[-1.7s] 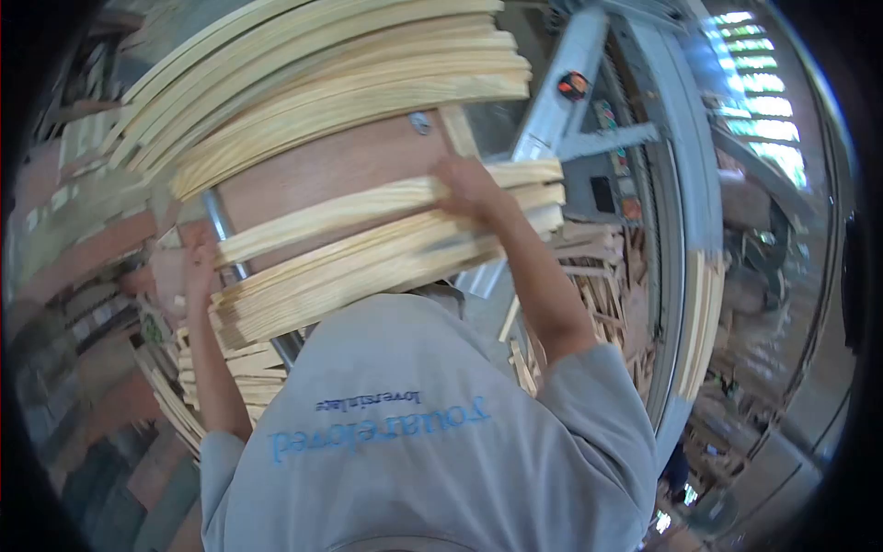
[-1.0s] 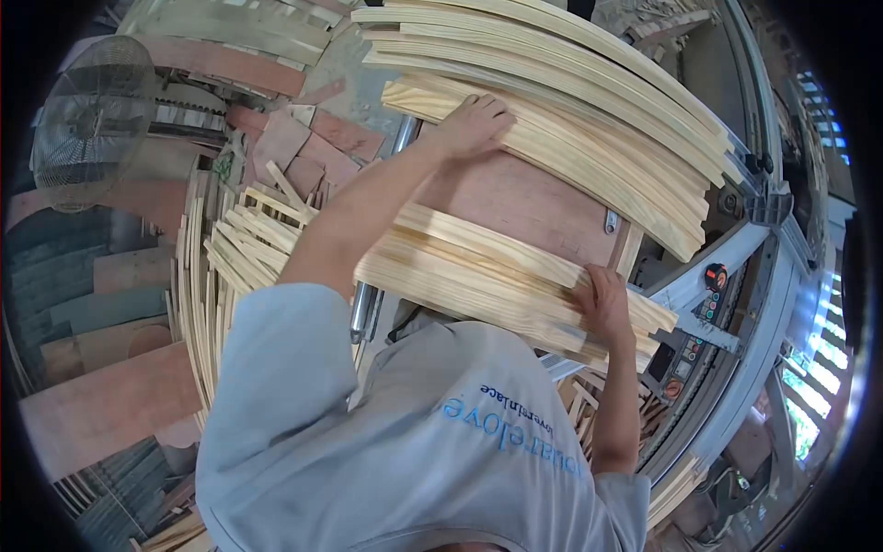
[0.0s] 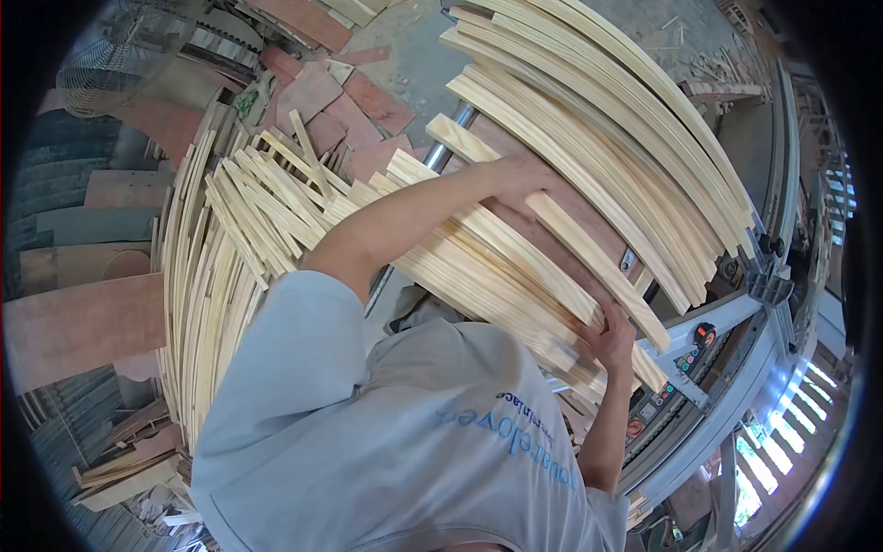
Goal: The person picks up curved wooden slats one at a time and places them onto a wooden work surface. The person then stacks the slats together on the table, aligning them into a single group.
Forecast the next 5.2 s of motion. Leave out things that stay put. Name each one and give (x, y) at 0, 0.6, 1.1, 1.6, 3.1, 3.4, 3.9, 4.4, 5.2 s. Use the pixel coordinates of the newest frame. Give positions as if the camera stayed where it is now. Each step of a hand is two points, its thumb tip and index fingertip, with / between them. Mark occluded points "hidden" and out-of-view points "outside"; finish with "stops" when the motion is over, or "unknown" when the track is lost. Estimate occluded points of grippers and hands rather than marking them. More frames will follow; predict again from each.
curved pale wooden slat: (527, 255) (548, 281) (554, 289) (550, 286) (537, 272) (537, 272) (537, 272) (531, 263) (540, 222)
curved pale wooden slat: (559, 224) (582, 222) (673, 207) (565, 176) (546, 207) (540, 202) (495, 270) (508, 264) (508, 264)
curved pale wooden slat: hidden hidden hidden hidden (604, 198) (604, 198) (604, 198) (592, 183) (545, 229)
left hand: (545, 216)/(542, 192) (561, 224)/(569, 195) (666, 236)/(668, 199) (579, 177)/(572, 178) (398, 130)/(395, 97) (398, 130)/(403, 97) (361, 194)/(380, 171) (555, 166)/(564, 154) (416, 122)/(436, 98)
right hand: (580, 327)/(599, 301) (579, 329)/(597, 309) (579, 332)/(597, 312) (589, 346)/(609, 319) (667, 295)/(685, 294) (595, 254)/(609, 226) (571, 332)/(589, 307) (576, 331)/(593, 302) (589, 288)/(607, 267)

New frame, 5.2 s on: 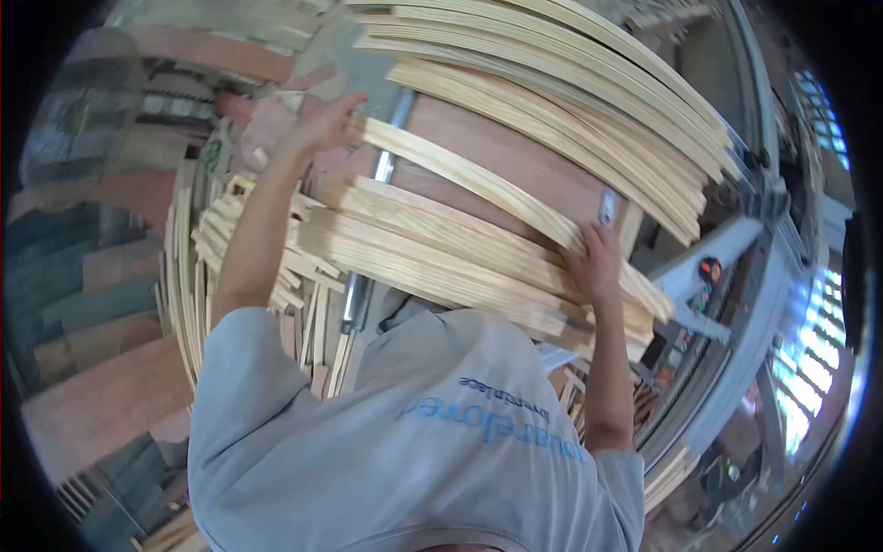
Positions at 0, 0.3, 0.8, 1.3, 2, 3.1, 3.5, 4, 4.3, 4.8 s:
curved pale wooden slat: (504, 197) (530, 206) (548, 200) (526, 190) (505, 60) (581, 143) (560, 183) (524, 197) (543, 202) (539, 200)
curved pale wooden slat: (504, 204) (540, 218) (564, 219) (526, 200) (337, 164) hidden hidden hidden hidden hidden
curved pale wooden slat: hidden hidden (545, 129) (545, 129) (545, 129) (547, 137) (518, 197) (514, 202) (526, 204) (523, 200)
left hand: (354, 134)/(367, 106) (365, 142)/(374, 114) (385, 151)/(386, 118) (491, 224)/(485, 214) (287, 167)/(312, 154) (524, 131)/(530, 121) (509, 166)/(504, 161) (358, 144)/(363, 116) (376, 146)/(379, 117) (368, 144)/(368, 111)
right hand: (569, 252)/(582, 226) (574, 250)/(588, 226) (590, 243)/(606, 223) (585, 242)/(597, 216) (620, 244)/(643, 220) (628, 311)/(657, 297) (617, 296)/(641, 282) (586, 243)/(599, 220) (591, 248)/(606, 227) (591, 247)/(606, 226)

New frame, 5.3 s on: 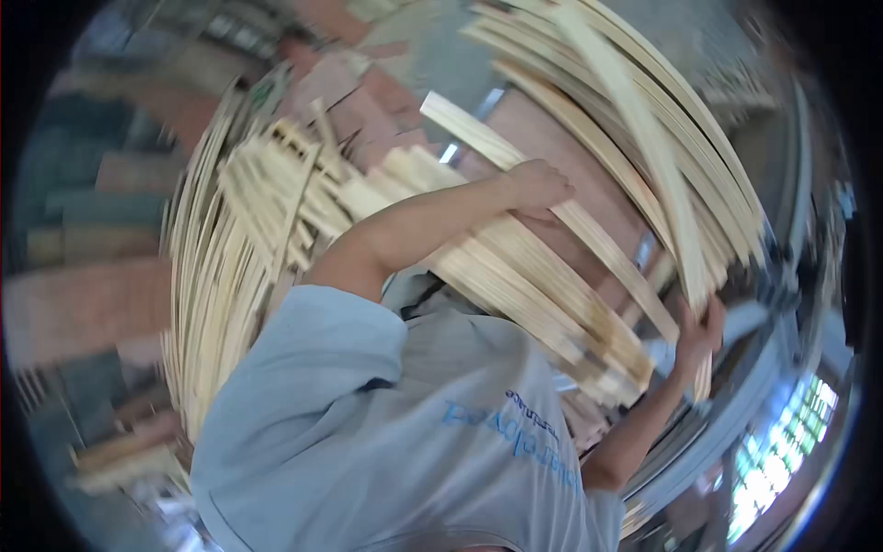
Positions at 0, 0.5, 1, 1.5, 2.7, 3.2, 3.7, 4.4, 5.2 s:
curved pale wooden slat: (658, 159) (641, 89) (679, 151) (682, 184) (749, 263) (590, 195) (598, 215) (622, 218) (657, 60)
curved pale wooden slat: (566, 210) (272, 144) hidden hidden hidden hidden hidden hidden hidden
curved pale wooden slat: (607, 152) (607, 152) (621, 175) (598, 192) (605, 145) (558, 180) (594, 224) (597, 220) (307, 142)
left hand: (553, 223)/(558, 199) (248, 237)/(234, 239) (591, 165)/(600, 157) (577, 183)/(596, 167) (633, 165)/(630, 171) (539, 200)/(525, 206) (447, 101)/(463, 71) (540, 182)/(551, 161) (278, 225)/(258, 218)
right hand: (683, 302)/(708, 294) (669, 271)/(690, 261) (675, 327)/(700, 323) (658, 353)/(680, 350) (689, 374)/(717, 371) (638, 288)/(661, 272) (619, 262)/(637, 244) (641, 271)/(663, 257) (680, 278)/(705, 261)

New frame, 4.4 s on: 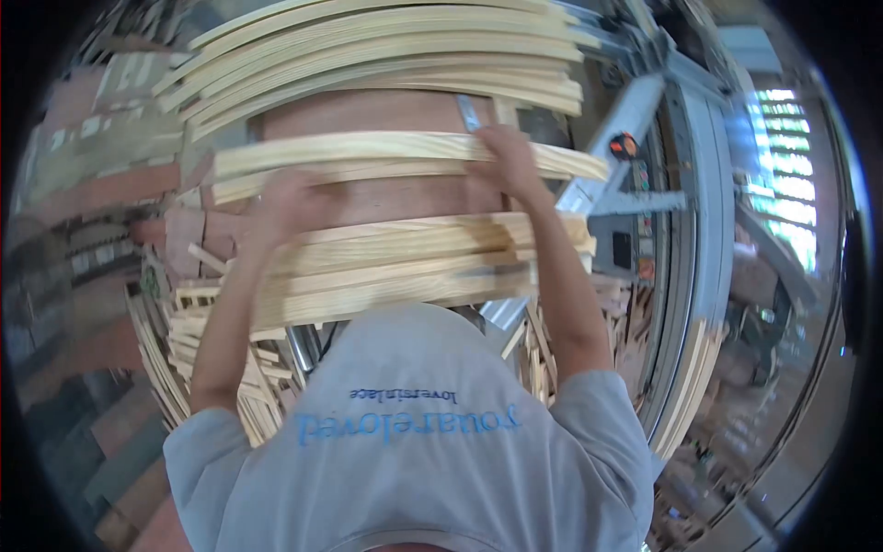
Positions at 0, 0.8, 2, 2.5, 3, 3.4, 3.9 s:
curved pale wooden slat: (411, 145) (310, 8) outside (409, 126) (396, 165) (416, 163) (427, 124)
curved pale wooden slat: (386, 171) (183, 310) hidden hidden hidden hidden hidden
curved wooden slat with bold orange grain: hidden hidden (350, 65) (384, 168) (402, 173) (413, 171) (398, 166)
left hand: (316, 194)/(309, 171) (217, 380)/(204, 386) (294, 71)/(281, 79) (315, 163)/(310, 159) (239, 206)/(234, 192) (243, 212)/(234, 188) (356, 199)/(351, 168)
right hand: (472, 166)/(478, 136) (494, 141)/(503, 104) (598, 233)/(619, 211) (531, 196)/(540, 164) (479, 173)/(480, 143) (483, 173)/(484, 146) (521, 160)/(531, 133)

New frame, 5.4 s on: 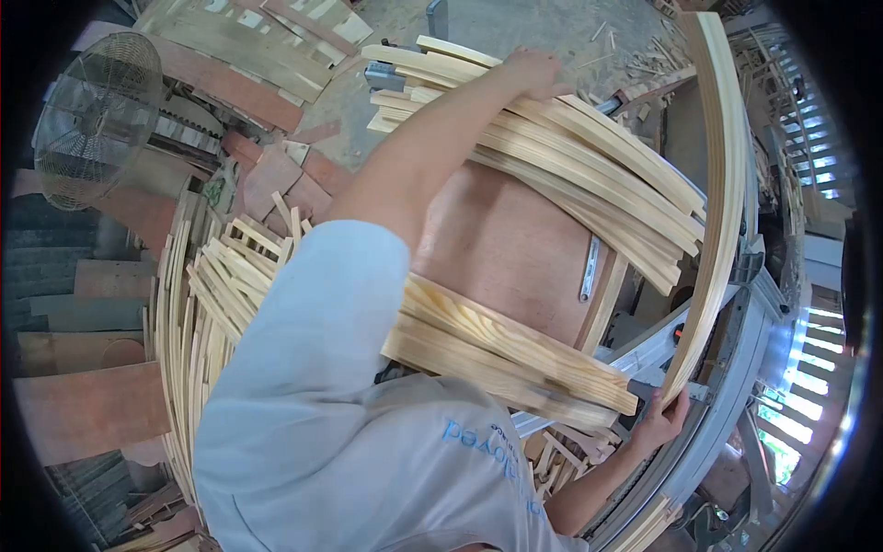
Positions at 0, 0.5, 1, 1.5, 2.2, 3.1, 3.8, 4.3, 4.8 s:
curved pale wooden slat: (723, 207) (741, 244) (735, 335) (770, 345) (678, 251) (538, 263) (572, 271) (581, 256) (561, 240)
curved pale wooden slat: (579, 108) (583, 83) (546, 248) (548, 157) (531, 254) (534, 271) (543, 275) (483, 251) (213, 240)
left hand: (572, 100)/(563, 72) (562, 89)/(545, 71) (480, 235)/(485, 209) (500, 201)/(493, 179) (527, 248)/(526, 252) (384, 178)/(392, 153) (449, 221)/(453, 190) (466, 260)/(472, 235) (211, 329)/(196, 327)
right hand: (656, 393)/(677, 385) (650, 407)/(673, 401) (686, 398)/(706, 395) (698, 408)/(718, 406) (664, 378)/(689, 367) (583, 315)/(600, 296) (606, 319)/(623, 300) (641, 342)/(657, 322) (617, 345)/(630, 331)

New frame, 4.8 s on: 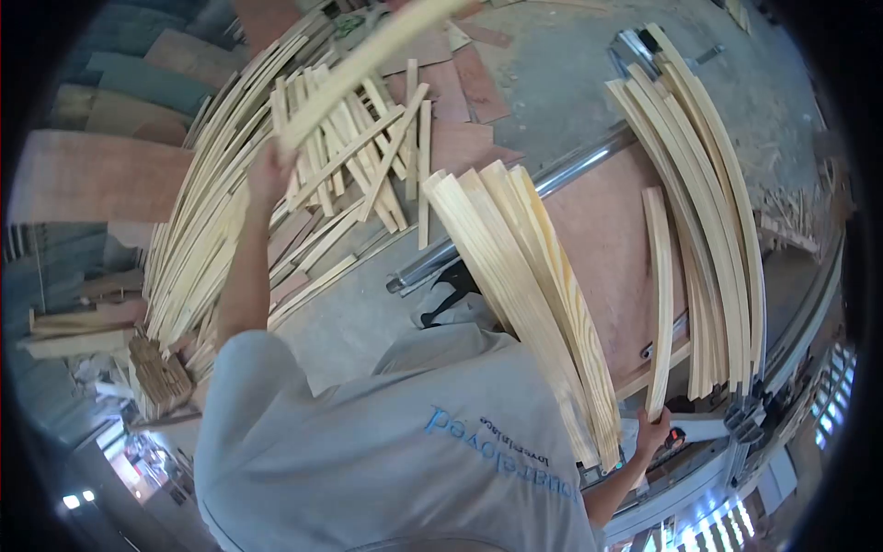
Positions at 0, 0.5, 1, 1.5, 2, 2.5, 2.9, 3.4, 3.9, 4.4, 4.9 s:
curved pale wooden slat: (662, 297) (646, 334) (645, 351) (630, 386) (638, 370) (621, 385) (618, 400) (614, 400) (703, 383) (668, 306) (642, 289)
curved pale wooden slat: (731, 172) (731, 172) (750, 219) (709, 278) (703, 253) (689, 256) (667, 282) (658, 292) (689, 237) (630, 266) (633, 290)
left hand: (297, 151)/(280, 139) (603, 97)/(606, 75) (728, 191)/(741, 188) (680, 209)/(713, 223) (675, 206)/(698, 209) (660, 216)/(685, 217) (647, 237)/(661, 230) (660, 266)/(645, 247) (713, 244)/(710, 219) (630, 317)/(622, 315) (558, 134)/(584, 116)
right hand: (642, 410)/(656, 407) (625, 424)/(642, 423) (614, 442)/(632, 442) (612, 447)/(630, 447) (602, 455)/(625, 455) (598, 455)/(616, 458) (602, 459)/(618, 461) (602, 454)/(623, 452) (616, 481)/(634, 482) (650, 419)/(672, 414) (645, 345)/(667, 335)

